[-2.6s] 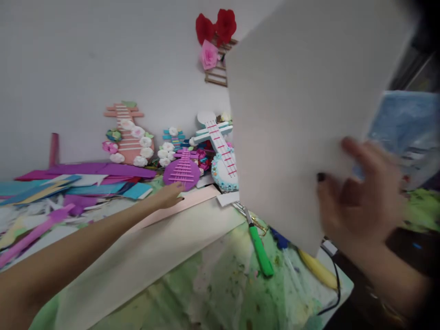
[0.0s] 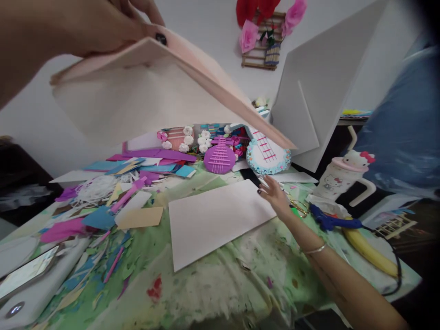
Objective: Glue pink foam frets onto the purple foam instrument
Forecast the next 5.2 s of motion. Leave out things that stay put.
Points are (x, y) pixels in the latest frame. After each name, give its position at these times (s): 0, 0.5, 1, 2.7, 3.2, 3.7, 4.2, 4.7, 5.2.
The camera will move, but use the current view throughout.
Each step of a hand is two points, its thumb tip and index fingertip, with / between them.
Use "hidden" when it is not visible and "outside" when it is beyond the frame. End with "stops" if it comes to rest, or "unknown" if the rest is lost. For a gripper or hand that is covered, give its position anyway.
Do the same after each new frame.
small white foam board: (217, 220) (225, 225) stops
pale pink folded sheet: hidden hidden (209, 199) (185, 230) (189, 229) (194, 231) (213, 215) (229, 209) (219, 213)
black smartphone: (250, 176) hidden hidden (249, 177) (274, 166) (285, 173) stops
right hand: (259, 191)/(264, 177) (275, 177)/(269, 179) (270, 180)/(266, 184) (250, 176)/(253, 175) (273, 171)/(276, 169) (263, 166)/(267, 164) (250, 163)/(253, 162) (261, 161)/(264, 161) (223, 222)/(215, 205)

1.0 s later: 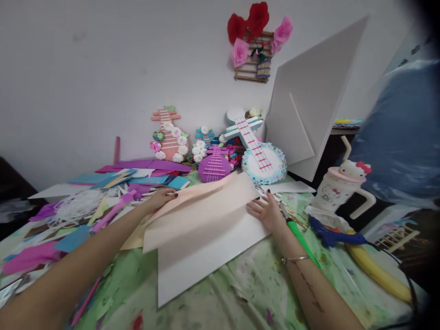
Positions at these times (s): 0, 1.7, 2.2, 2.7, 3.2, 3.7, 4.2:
pale pink folded sheet: (203, 213) (175, 251) (179, 249) (184, 252) (207, 231) (224, 224) (213, 230)
black smartphone: hidden (245, 188) (270, 175) (282, 183) stops
left hand: (180, 196)/(178, 198) (134, 238)/(149, 222) (147, 231)/(166, 216) (147, 232)/(166, 215) (171, 220)/(184, 205) (182, 211)/(183, 206) (172, 219)/(173, 215)
right hand: (265, 192)/(262, 196) (246, 187)/(249, 186) (269, 181)/(272, 179) (259, 177)/(262, 174) (246, 173)/(248, 172) (257, 171)/(259, 171) (216, 241)/(208, 221)

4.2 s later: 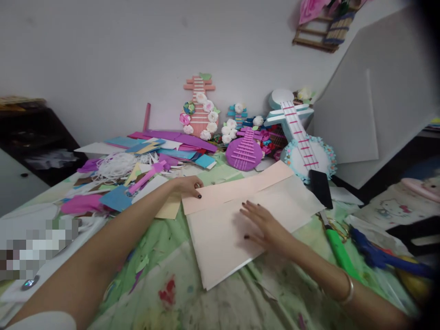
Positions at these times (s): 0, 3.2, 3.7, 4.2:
right hand: (248, 231)/(241, 208) (238, 264)/(233, 238) stops

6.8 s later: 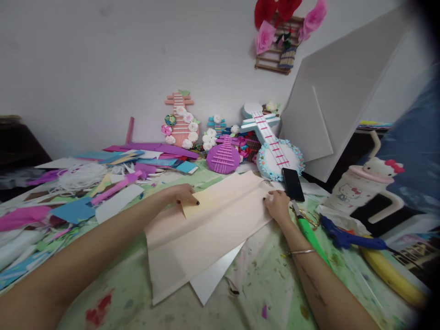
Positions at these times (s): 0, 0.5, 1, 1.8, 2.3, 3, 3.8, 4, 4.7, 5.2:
pale pink folded sheet: (210, 225) (200, 219) (205, 222) (209, 217) (210, 211) (204, 208) (204, 208) (204, 208) (209, 215) (205, 223)
pale yellow card: (196, 204) (185, 186) (191, 191) (194, 185) (196, 183) (165, 191) (155, 288) (173, 237) (193, 216) (201, 211)
left hand: (198, 206)/(196, 205) (183, 191)/(180, 191) (186, 194)/(184, 195) (192, 188)/(188, 190) (194, 186)/(188, 187) (167, 187)/(169, 191) (154, 274)/(164, 271) (167, 231)/(170, 233) (166, 199)/(163, 196) (171, 206)/(169, 204)
right hand: (267, 198)/(269, 193) (268, 200)/(271, 194) (274, 203)/(273, 196) (274, 195)/(278, 190) (230, 226)/(223, 212) (210, 254)/(191, 242) (206, 266)/(194, 263) (196, 241)/(192, 229) (201, 221)/(201, 215) (205, 215)/(210, 213)

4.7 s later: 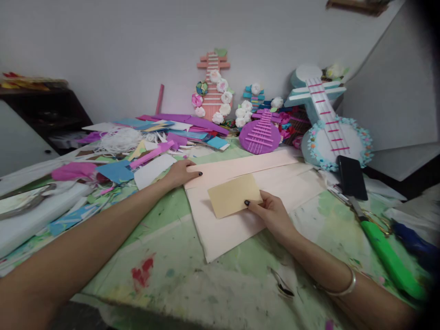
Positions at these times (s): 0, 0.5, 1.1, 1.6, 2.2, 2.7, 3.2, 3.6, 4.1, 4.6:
pale pink folded sheet: (247, 197) (246, 205) (246, 208) (242, 207) (241, 203) (234, 204) (234, 207) (235, 204) (238, 195) (246, 204)
pale yellow card: (234, 195) (243, 192) (243, 190) (246, 188) (250, 188) (247, 191) (241, 199) (241, 200) (253, 189) (260, 188)
left hand: (200, 173)/(196, 170) (206, 181)/(203, 178) (197, 173)/(193, 172) (197, 169)/(190, 171) (196, 173)/(192, 174) (195, 168)/(190, 174) (200, 168)/(192, 174) (226, 161)/(220, 164) (223, 155)/(219, 159) (226, 195)/(230, 194)
right hand: (246, 203)/(243, 196) (251, 197)/(252, 196) (254, 193)/(253, 195) (258, 191)/(257, 194) (261, 191)/(261, 193) (260, 195)/(260, 192) (254, 200)/(255, 200) (256, 201)/(256, 200) (264, 192)/(265, 190) (269, 192)/(270, 190)

